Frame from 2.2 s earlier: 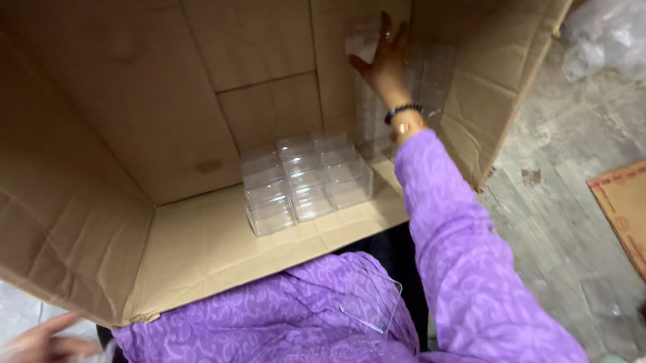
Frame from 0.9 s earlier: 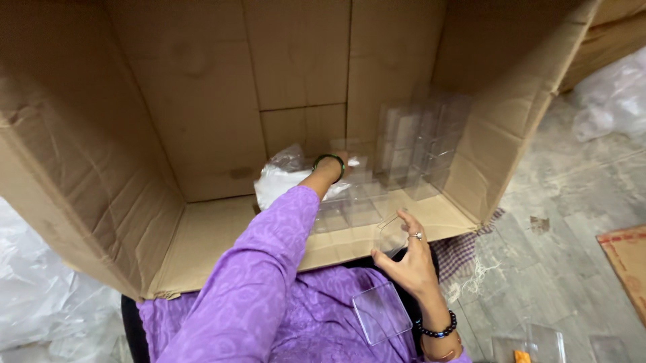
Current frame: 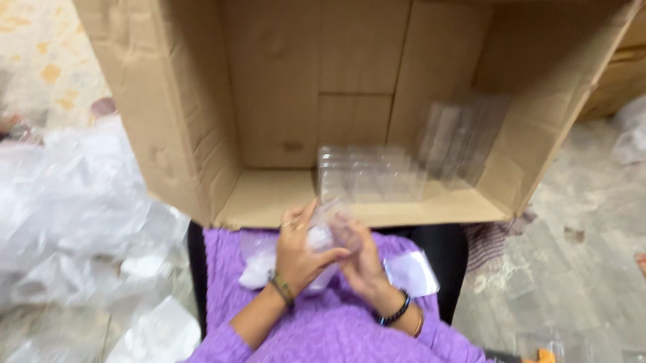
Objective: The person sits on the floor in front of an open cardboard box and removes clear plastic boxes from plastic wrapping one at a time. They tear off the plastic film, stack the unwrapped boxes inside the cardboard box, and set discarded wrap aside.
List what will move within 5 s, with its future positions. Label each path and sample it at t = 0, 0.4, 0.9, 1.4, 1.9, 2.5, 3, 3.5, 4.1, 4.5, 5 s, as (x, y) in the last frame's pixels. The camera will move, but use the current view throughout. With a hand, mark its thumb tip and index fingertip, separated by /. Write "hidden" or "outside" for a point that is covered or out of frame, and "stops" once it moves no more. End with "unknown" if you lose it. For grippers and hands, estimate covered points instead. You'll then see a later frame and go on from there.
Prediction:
crumpled plastic wrap: (288, 257) (301, 260) (306, 268) (297, 290) (309, 270) (277, 269) (277, 268) (292, 263) (290, 259) (290, 261) (288, 264)
clear plastic box: (333, 227) (326, 215) (326, 218) (327, 248) (334, 225) (342, 199) stops
clear plastic box: hidden hidden hidden hidden hidden (447, 119) (440, 118) (439, 117) (442, 114) (391, 194) (370, 207)
left hand: (343, 252)/(313, 208) (313, 231)/(302, 184) (325, 243)/(319, 196) (317, 234)/(336, 232) (331, 245)/(312, 203) (288, 222)/(297, 228) (297, 220)/(299, 218) (317, 212)/(306, 199) (308, 211)/(307, 200) (312, 211)/(311, 200) (308, 215)/(310, 212)
right hand: (353, 222)/(336, 214) (337, 249)/(350, 201) (332, 263)/(345, 211) (335, 292)/(339, 235) (336, 254)/(345, 213) (398, 141)/(412, 119) (438, 141)/(434, 106) (439, 133)/(428, 108) (447, 126)/(428, 98) (396, 200)/(404, 181) (463, 127)/(513, 113)

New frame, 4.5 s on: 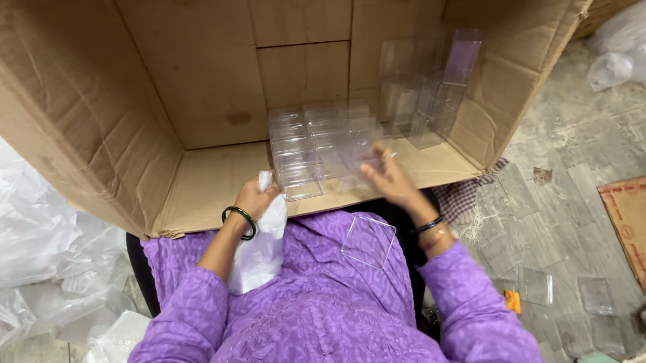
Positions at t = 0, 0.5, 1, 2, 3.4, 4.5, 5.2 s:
clear plastic box: (356, 161) (334, 172) stops
clear plastic box: (461, 55) (463, 54) (413, 154) (372, 164) stops
clear plastic box: (447, 101) (447, 101) (447, 101) (437, 95) (299, 201) stops
clear plastic box: (432, 131) (432, 131) (432, 131) hidden (414, 159) (384, 183) (384, 183)
clear plastic box: hidden hidden hidden hidden (409, 114) (413, 106) (348, 195)
left hand: (274, 187)/(272, 173) (272, 191)/(274, 187) (273, 190)/(275, 180) (270, 188)/(273, 177) (272, 189)/(274, 178) (269, 188)/(271, 179) (273, 183)/(277, 172)
right hand: (362, 167)/(370, 143) (432, 71)/(487, 48) (398, 160)/(417, 132) (416, 101)/(465, 65) (386, 176)/(428, 144) (390, 103)/(435, 87) (337, 214)/(376, 183)

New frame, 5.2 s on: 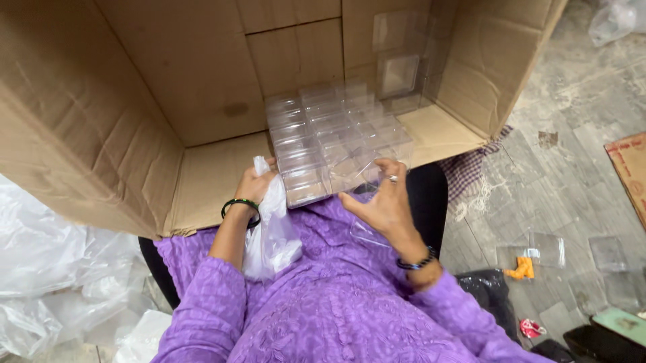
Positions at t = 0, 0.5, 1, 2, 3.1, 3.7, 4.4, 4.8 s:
crumpled plastic wrap: (271, 227) (270, 227) (268, 230) (274, 231) (282, 267) (278, 267) (278, 273) (275, 274)
clear plastic box: (306, 187) (306, 187) (306, 187) (301, 178) (278, 214) (274, 217) (277, 224) (286, 239)
left hand: (277, 172)/(280, 160) (272, 171)/(273, 155) (278, 171)/(271, 165) (284, 173)/(279, 171) (281, 243)/(267, 215) (290, 249)/(258, 189) (298, 261)/(261, 196) (277, 241)/(285, 204)
right hand: (345, 195)/(381, 161) (330, 177)/(363, 152) (311, 258)/(311, 219) (308, 205)/(310, 175) (291, 229)/(297, 201) (295, 260)/(292, 204) (300, 265)/(296, 212) (307, 282)/(289, 217)

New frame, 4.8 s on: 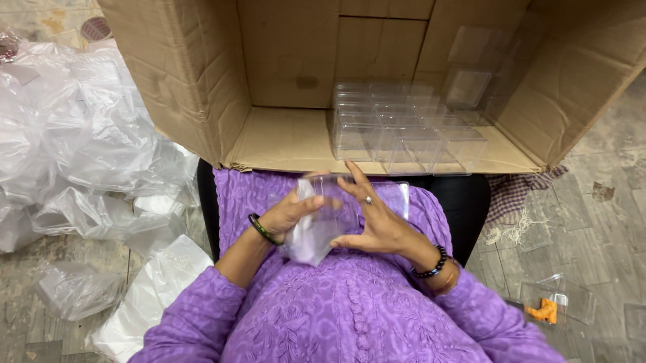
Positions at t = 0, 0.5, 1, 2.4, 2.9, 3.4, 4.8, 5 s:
crumpled plastic wrap: (308, 232) (312, 222) (306, 195) (334, 199) (327, 214) (335, 182) (146, 180) (171, 164)
clear plastic box: (328, 202) (336, 177) (355, 154) (352, 149) stops
left hand: (321, 199)/(332, 174) (334, 204)/(322, 150) (299, 142)/(317, 151) (336, 170)/(327, 164) (335, 176)/(325, 191) (333, 137)/(337, 131) (89, 127)/(104, 138) (124, 129)/(144, 129)
right hand: (336, 247)/(338, 180) (341, 220)/(352, 167) (362, 174)/(351, 148) (361, 163)/(356, 161) (362, 171)/(357, 178) (383, 152)/(387, 149) (331, 184)/(333, 182) (323, 175)/(324, 172)

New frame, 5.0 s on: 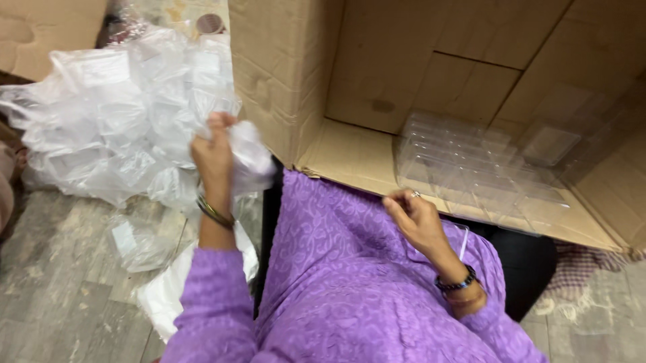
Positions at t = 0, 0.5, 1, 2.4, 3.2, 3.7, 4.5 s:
crumpled plastic wrap: (245, 156) (370, 223) (395, 224) (394, 238) (403, 255) (429, 223) (394, 253)
left hand: (217, 116)/(231, 120) (383, 187)/(380, 189) (396, 190)/(380, 203) (413, 206)/(411, 214) (410, 215)/(408, 226) (432, 186)/(437, 182) (379, 203)/(399, 213)
right hand: (384, 201)/(385, 197) (410, 194)/(409, 187) (426, 222)/(422, 196) (441, 202)/(435, 208) (471, 235)/(470, 233) (491, 204)/(487, 212) (422, 182)/(412, 186)

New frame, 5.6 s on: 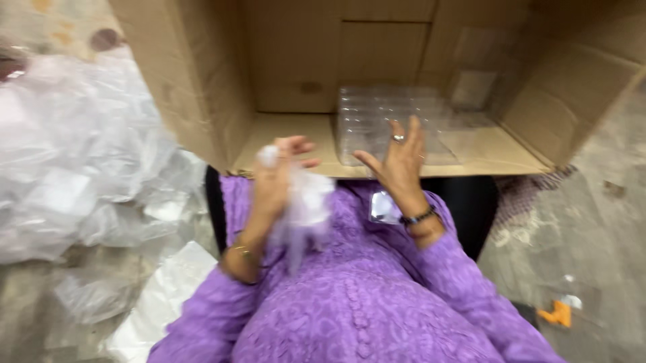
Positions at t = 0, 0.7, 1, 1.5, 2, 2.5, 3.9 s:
crumpled plastic wrap: (301, 207) (336, 210) (340, 214) (339, 220) (336, 222) (368, 186) (107, 199)
left hand: (283, 144)/(301, 139) (348, 174)/(338, 176) (351, 170)/(344, 185) (353, 175)/(357, 182) (353, 174)/(354, 190) (366, 139)/(361, 136) (77, 195)/(93, 197)
right hand: (356, 148)/(392, 118) (367, 172)/(365, 177) (372, 173)/(371, 178) (374, 173)/(370, 188) (378, 171)/(366, 184) (420, 146)/(416, 149) (455, 132)/(467, 129)

